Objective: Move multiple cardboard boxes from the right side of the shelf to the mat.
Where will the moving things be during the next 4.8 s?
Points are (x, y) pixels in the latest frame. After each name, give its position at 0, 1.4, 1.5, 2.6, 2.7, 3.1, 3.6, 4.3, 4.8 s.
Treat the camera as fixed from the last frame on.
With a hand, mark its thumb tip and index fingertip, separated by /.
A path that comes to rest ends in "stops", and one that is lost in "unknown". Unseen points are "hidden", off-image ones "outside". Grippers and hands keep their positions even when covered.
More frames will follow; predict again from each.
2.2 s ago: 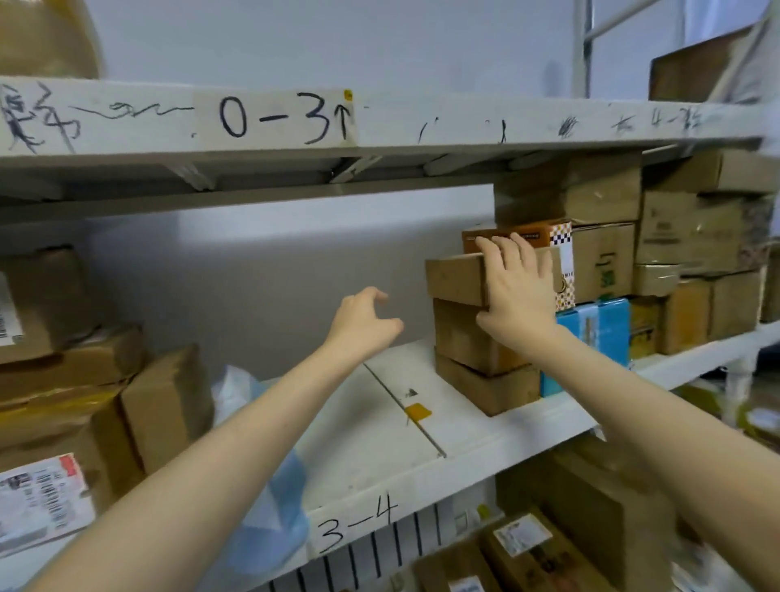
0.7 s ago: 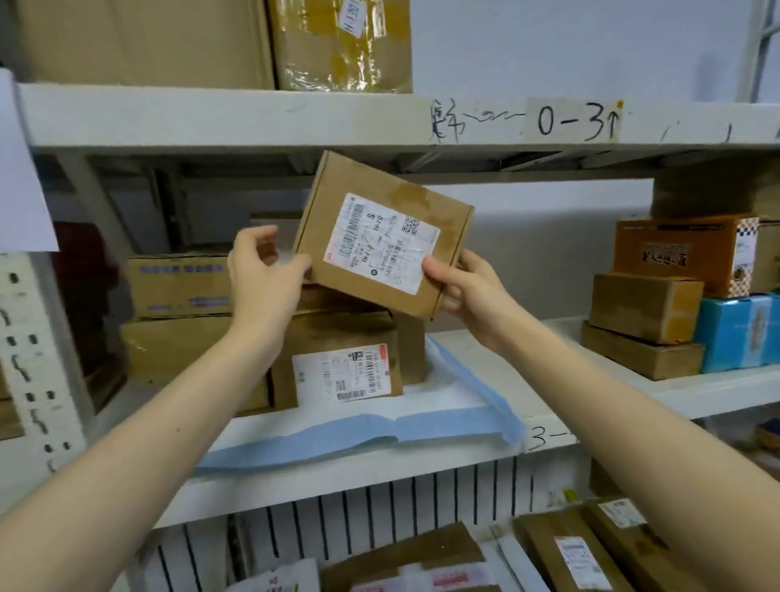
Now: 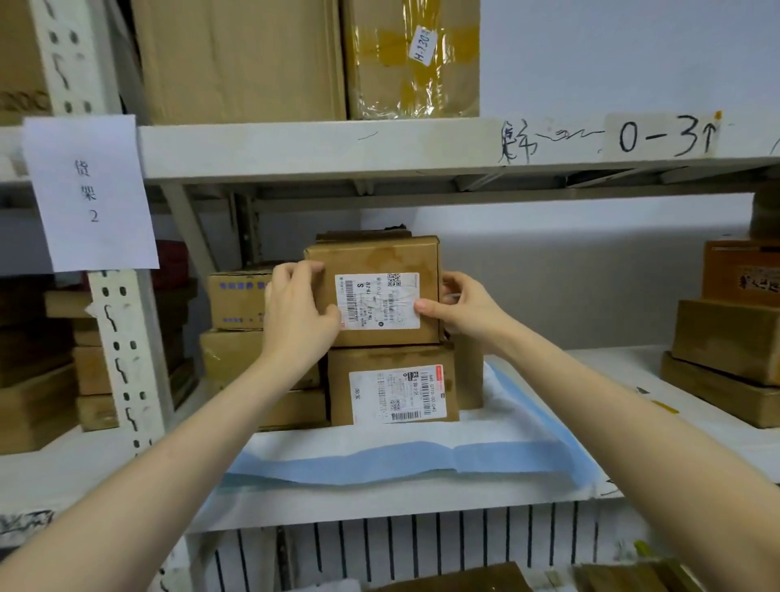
flat cardboard mailer box with white label: (373, 290) (258, 250) (262, 245) (271, 243) (270, 243) (268, 244) (260, 244) stops
small plain brown cardboard box: (729, 339) (729, 339) (729, 339) (729, 339) (729, 339) (729, 339) (729, 339) (735, 339) (584, 301)
left hand: (332, 302)/(320, 261) (195, 233)/(171, 270) (218, 241)/(190, 259) (339, 275)/(325, 219) (335, 278)/(323, 220) (339, 284)/(325, 221) (519, 308)/(510, 255) (680, 329)/(657, 293) (620, 278)/(553, 266)
right hand: (413, 301)/(432, 275) (285, 223)/(288, 233) (293, 223)/(303, 231) (385, 274)/(400, 241) (386, 278)/(397, 242) (397, 279)/(409, 246) (567, 288)/(564, 281) (734, 332)/outside (643, 293)/(673, 257)

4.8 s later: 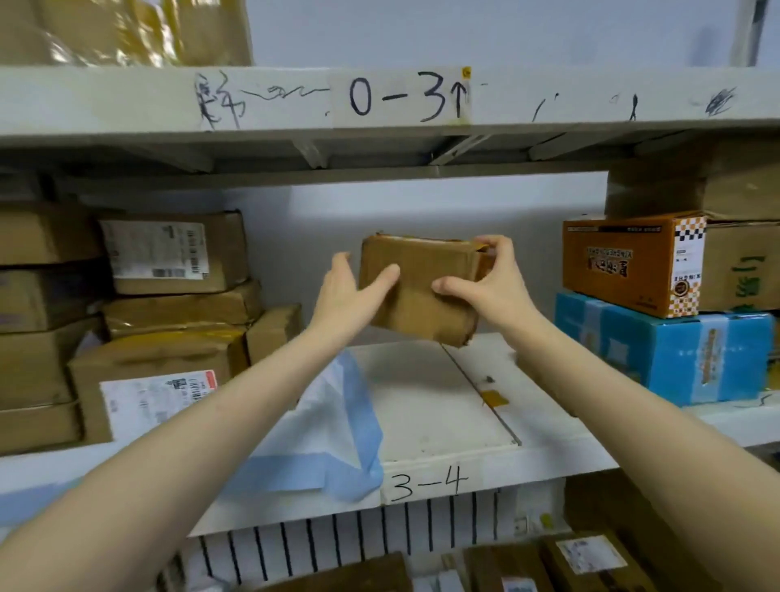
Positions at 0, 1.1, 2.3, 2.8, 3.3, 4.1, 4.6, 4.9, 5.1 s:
small plain brown cardboard box: (420, 288) (125, 286) (163, 283) stops
slim cardboard box with label: (542, 376) (542, 376) (542, 376) (551, 362) (517, 366) (345, 277) (304, 252) (279, 288) (279, 286)
left hand: (400, 264)/(354, 252) (110, 302)/(108, 278) (380, 317)/(382, 281) (492, 348)/(484, 323) (483, 369)/(453, 342) (349, 240)/(311, 261) (176, 261)/(170, 246) (122, 283)/(117, 268) (135, 302)/(135, 286)
right hand: (431, 280)/(474, 239) (149, 288)/(183, 269) (453, 315)/(456, 317) (549, 393)/(565, 369) (545, 365)/(540, 360) (398, 322)/(375, 303) (286, 230)/(294, 256) (257, 236)/(271, 276) (248, 235)/(273, 279)

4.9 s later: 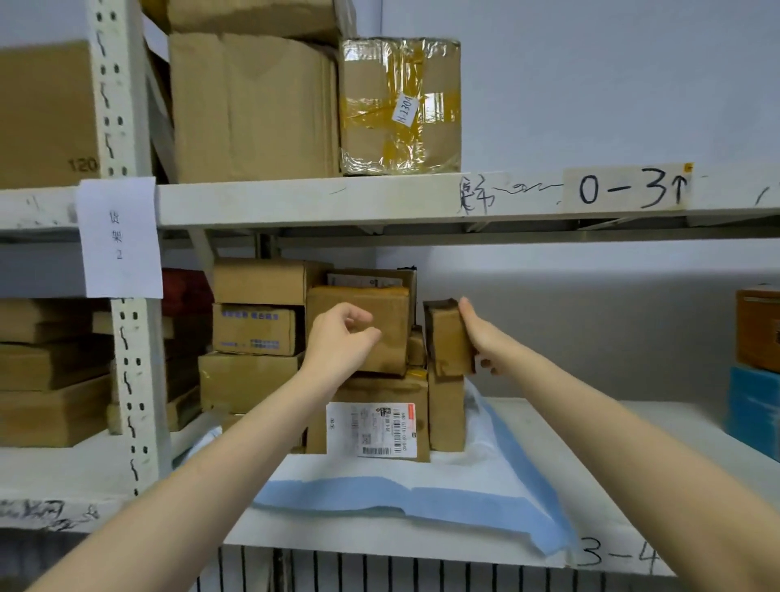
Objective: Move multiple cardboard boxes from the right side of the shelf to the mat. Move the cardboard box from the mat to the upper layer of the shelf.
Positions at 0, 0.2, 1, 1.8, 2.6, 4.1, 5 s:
white mat with blue border: (384, 478) (384, 478) (366, 479) (362, 455) (363, 440) (562, 395) (562, 395)
orange box with checkered ends: (759, 327) (759, 327) (759, 327) (759, 327) (759, 327) (771, 336) (751, 391)
left hand: (378, 327)/(372, 314) (381, 342)/(378, 329) (317, 464)/(333, 466) (331, 433)/(343, 431) (344, 415)/(360, 414) outside outside
right hand: (464, 295)/(457, 327) (454, 293)/(455, 330) (398, 448)/(414, 453) (419, 435)/(415, 443) (421, 419)/(408, 422) outside outside

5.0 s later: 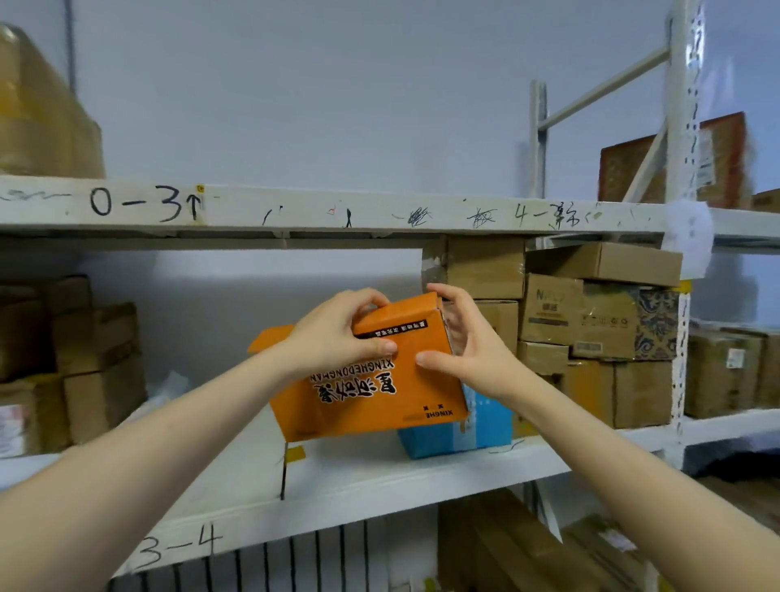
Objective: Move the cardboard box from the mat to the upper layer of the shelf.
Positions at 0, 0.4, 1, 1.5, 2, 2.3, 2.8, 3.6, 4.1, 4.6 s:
orange box with checkered ends: (363, 372) (294, 352) (169, 108) (110, 126) (94, 123) (80, 124) stops
taped cardboard box with shipping label: (478, 267) (478, 267) (478, 267) (478, 267) (478, 267) (478, 267) (478, 267) (474, 267) (447, 270) (357, 297)
left hand: (402, 344)/(396, 308) (349, 293)/(344, 259) (132, 143)/(132, 105) outside outside/(12, 139) outside/(19, 114) (263, 310)/(279, 302) (439, 312)/(417, 287) (442, 286)/(414, 268) (339, 281)/(323, 280)
right hand: (412, 354)/(426, 290) (393, 335)/(396, 275) (152, 91)/(223, 64) outside/(23, 25) (38, 149)/(51, 155) (89, 167)/(61, 134) (311, 302)/(307, 289) (500, 279)/(534, 258) (483, 256)/(501, 244) (379, 311)/(393, 240)

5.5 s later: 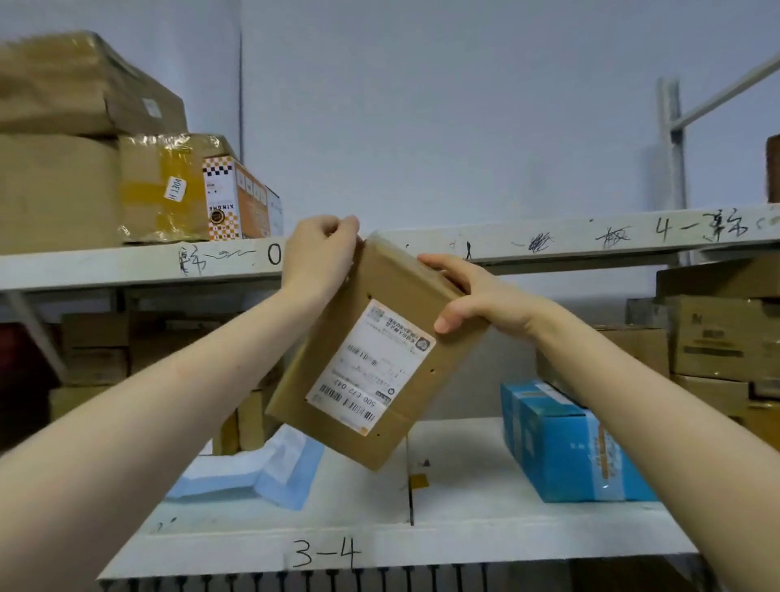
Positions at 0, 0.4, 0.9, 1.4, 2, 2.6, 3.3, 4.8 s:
taped cardboard box with shipping label: (375, 352) (371, 190) (347, 145) (312, 188) (298, 192) (295, 193) (288, 188) (288, 188)
cardboard box with green characters: (615, 354) (615, 354) (615, 354) (615, 354) (615, 354) (615, 354) (615, 354) (552, 365)
left hand: (354, 217)/(356, 249) (302, 118)/(308, 131) (239, 182)/(207, 166) (247, 222)/(206, 206) (239, 225)/(226, 218) (252, 219)/(234, 183) (443, 347)/(439, 318) (525, 379)/(518, 345)
right hand: (437, 328)/(412, 264) (420, 194)/(436, 164) (326, 155)/(410, 124) (270, 205)/(349, 157) (286, 220)/(311, 187) (295, 226)/(309, 188) (504, 356)/(508, 327) (521, 374)/(599, 316)

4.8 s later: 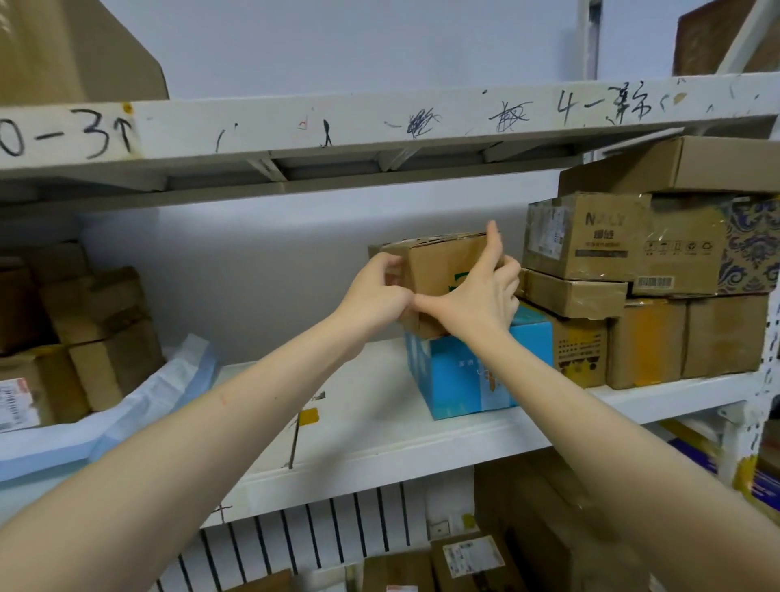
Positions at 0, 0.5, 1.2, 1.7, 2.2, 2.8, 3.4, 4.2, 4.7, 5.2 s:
cardboard box with green characters: (439, 281) (229, 292) outside outside (179, 49) (163, 49) stops
blue cardboard box: (475, 366) (475, 366) (475, 366) (475, 366) (475, 366) (475, 366) (475, 366) (475, 366) (473, 356) (449, 356)
left hand: (407, 299)/(403, 261) (104, 242)/(143, 237) outside (26, 74)/(6, 42) (28, 86)/(18, 41) (64, 86)/(75, 64) (149, 267)/(159, 232) (407, 380)/(393, 351) (457, 367)/(441, 347) (416, 349)/(402, 341)
right hand: (404, 294)/(491, 220) (165, 310)/(261, 164) outside outside (112, 38)/outside (152, 48)/outside (240, 299)/(243, 263) (492, 377)/(534, 334) (517, 357)/(539, 325) (493, 334)/(527, 276)

